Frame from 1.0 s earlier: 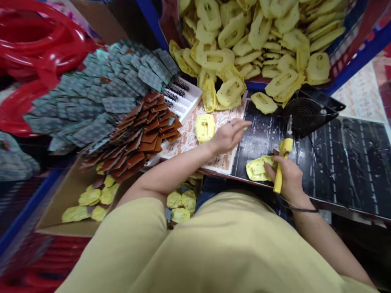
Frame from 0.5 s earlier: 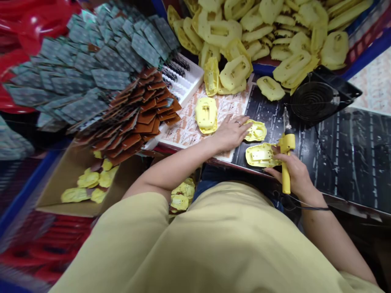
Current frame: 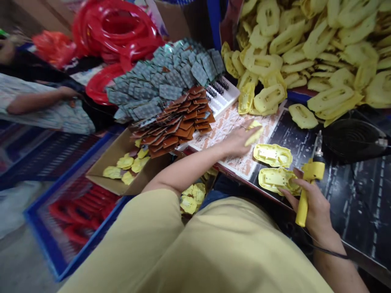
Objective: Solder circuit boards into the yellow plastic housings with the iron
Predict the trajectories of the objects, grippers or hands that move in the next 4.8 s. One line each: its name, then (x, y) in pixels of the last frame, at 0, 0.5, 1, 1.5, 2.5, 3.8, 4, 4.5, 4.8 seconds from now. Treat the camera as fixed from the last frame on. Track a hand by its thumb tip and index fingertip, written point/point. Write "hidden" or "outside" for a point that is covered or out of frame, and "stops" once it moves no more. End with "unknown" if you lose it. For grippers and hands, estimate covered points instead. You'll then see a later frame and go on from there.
yellow soldering iron: (311, 175) (307, 173) (308, 167) (314, 167) (316, 168) (308, 178) (312, 179) (324, 181) (314, 163)
yellow plastic housing: (254, 136) (265, 139) (275, 141) (281, 128) (288, 136) stops
yellow plastic housing: (253, 130) (266, 133) (275, 136) (282, 124) (285, 111) (282, 117) stops
left hand: (250, 146)/(259, 126) (266, 136)/(275, 126) (272, 131)/(282, 126) (274, 128)/(284, 120) (280, 107)/(276, 111) (264, 157)/(270, 148) (231, 128)/(229, 129) (210, 93)/(210, 97) (248, 112)/(239, 116)
right hand: (281, 188)/(290, 181) (282, 183)/(286, 176) (281, 178)/(289, 168) (288, 177)/(295, 167) (291, 176)/(295, 167) (286, 192)/(289, 183) unknown

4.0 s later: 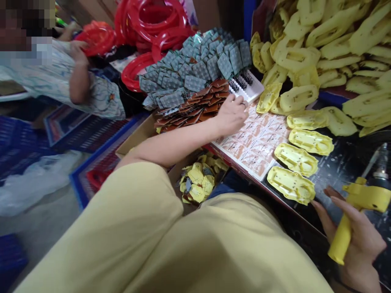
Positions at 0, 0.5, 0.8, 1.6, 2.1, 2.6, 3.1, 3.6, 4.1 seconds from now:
yellow soldering iron: (333, 192) (348, 197) (340, 175) (337, 181) (327, 182) (374, 246) (337, 231) (330, 227) (338, 231)
green and brown circuit board: hidden hidden (274, 121) (285, 169) (263, 150) stops
left hand: (249, 126)/(246, 126) (233, 88)/(233, 93) (274, 111)/(261, 115) (313, 150)/(295, 153) (281, 174)/(281, 178) (281, 172)/(282, 175) stops

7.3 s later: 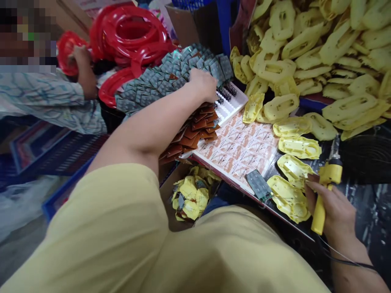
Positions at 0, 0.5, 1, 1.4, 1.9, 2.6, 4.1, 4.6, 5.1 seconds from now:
yellow soldering iron: (328, 177) (326, 175) (356, 183) (358, 179) (337, 175) (378, 199) (340, 228) (344, 227) (355, 223)
yellow plastic housing: (298, 172) (297, 173) (311, 177) (311, 177) (304, 171) (300, 179) stops
green and brown circuit board: hidden (220, 97) (294, 183) (289, 172) (260, 164) (262, 149) stops
left hand: (242, 96)/(232, 86) (214, 85)/(217, 85) (312, 180)/(297, 168) (328, 162)/(307, 163) (290, 167)/(293, 168) (283, 170)/(286, 173) (283, 171)/(283, 174) (284, 171)/(282, 174) (289, 172)/(288, 174)
right hand: (306, 184)/(305, 182) (300, 185)/(303, 181) (307, 184)/(324, 191) (311, 185)/(323, 181) (311, 187)/(310, 180) (332, 214)/(350, 196) (327, 234)/(342, 245) (334, 238)/(352, 238) (346, 230)/(376, 221)

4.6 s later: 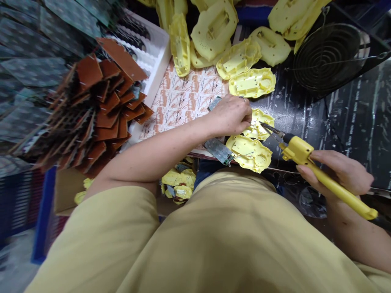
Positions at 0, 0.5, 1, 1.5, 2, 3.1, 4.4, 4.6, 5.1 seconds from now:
yellow soldering iron: (301, 153) (310, 145) (317, 141) (317, 141) (301, 149) (323, 145) (323, 133) (299, 131) (289, 132)
yellow plastic housing: (252, 83) (252, 83) (252, 83) (252, 83) (252, 83) (252, 83) (255, 90) (260, 145) (249, 147)
yellow plastic housing: (238, 59) (238, 59) (238, 59) (238, 59) (238, 59) (238, 59) (242, 61) (248, 114) (240, 115)
green and brown circuit board: (216, 105) (213, 106) (214, 106) (214, 106) (213, 106) (229, 119) hidden hidden hidden
left hand: (244, 122)/(245, 125) (249, 121)/(249, 123) (245, 120)/(248, 125) (247, 120)/(248, 124) (245, 120)/(249, 124) (240, 142)/(248, 114) (253, 91)/(253, 67) (258, 141)/(259, 117) (129, 35)/(91, 30)
right hand: (294, 165)/(307, 159) (304, 154)/(326, 136) (318, 148)/(334, 136) (326, 142)/(329, 134) (295, 159)/(307, 162) (312, 156)/(343, 141) (302, 152)/(326, 133) (279, 148)/(274, 143) (273, 140)/(270, 144)

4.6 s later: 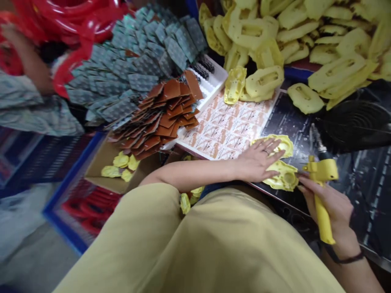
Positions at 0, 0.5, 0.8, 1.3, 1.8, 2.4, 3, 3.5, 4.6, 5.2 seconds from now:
yellow soldering iron: (320, 174) (310, 173) (323, 173) (300, 165) (308, 166) (304, 188) (299, 210) (303, 211) (312, 205) hidden
yellow plastic housing: (280, 176) (273, 176) (274, 177) (274, 177) (274, 175) (269, 173) stops
brown-backed circuit board: hidden hidden (208, 81) (260, 176) (223, 163) hidden hidden hidden hidden hidden
left hand: (276, 171)/(282, 150) (203, 73)/(180, 66) (206, 69)/(194, 79) (267, 166)/(260, 156) (260, 161)/(257, 159) (259, 162)/(260, 164) stops
right hand: (297, 185)/(293, 179) (293, 175)/(289, 178) (297, 177)/(294, 174) (267, 177)/(273, 180) (274, 189)/(285, 175) unknown

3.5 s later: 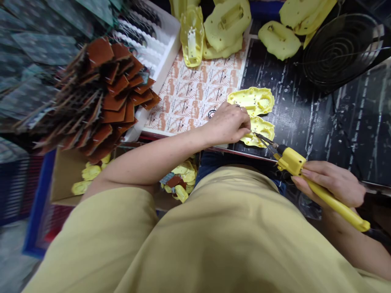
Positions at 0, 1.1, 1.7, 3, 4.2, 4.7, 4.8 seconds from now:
yellow soldering iron: (294, 164) (302, 155) hidden (276, 88) (290, 80) (316, 128) (322, 138)
yellow plastic housing: (251, 101) (251, 101) (251, 101) (253, 104) (260, 113) stops
left hand: (246, 129)/(244, 133) (245, 130)/(244, 132) (245, 128)/(245, 132) outside (252, 108)/(257, 110) (247, 110)/(252, 113) (246, 111)/(251, 113)
right hand: (289, 176)/(293, 176) (298, 164)/(307, 164) unknown

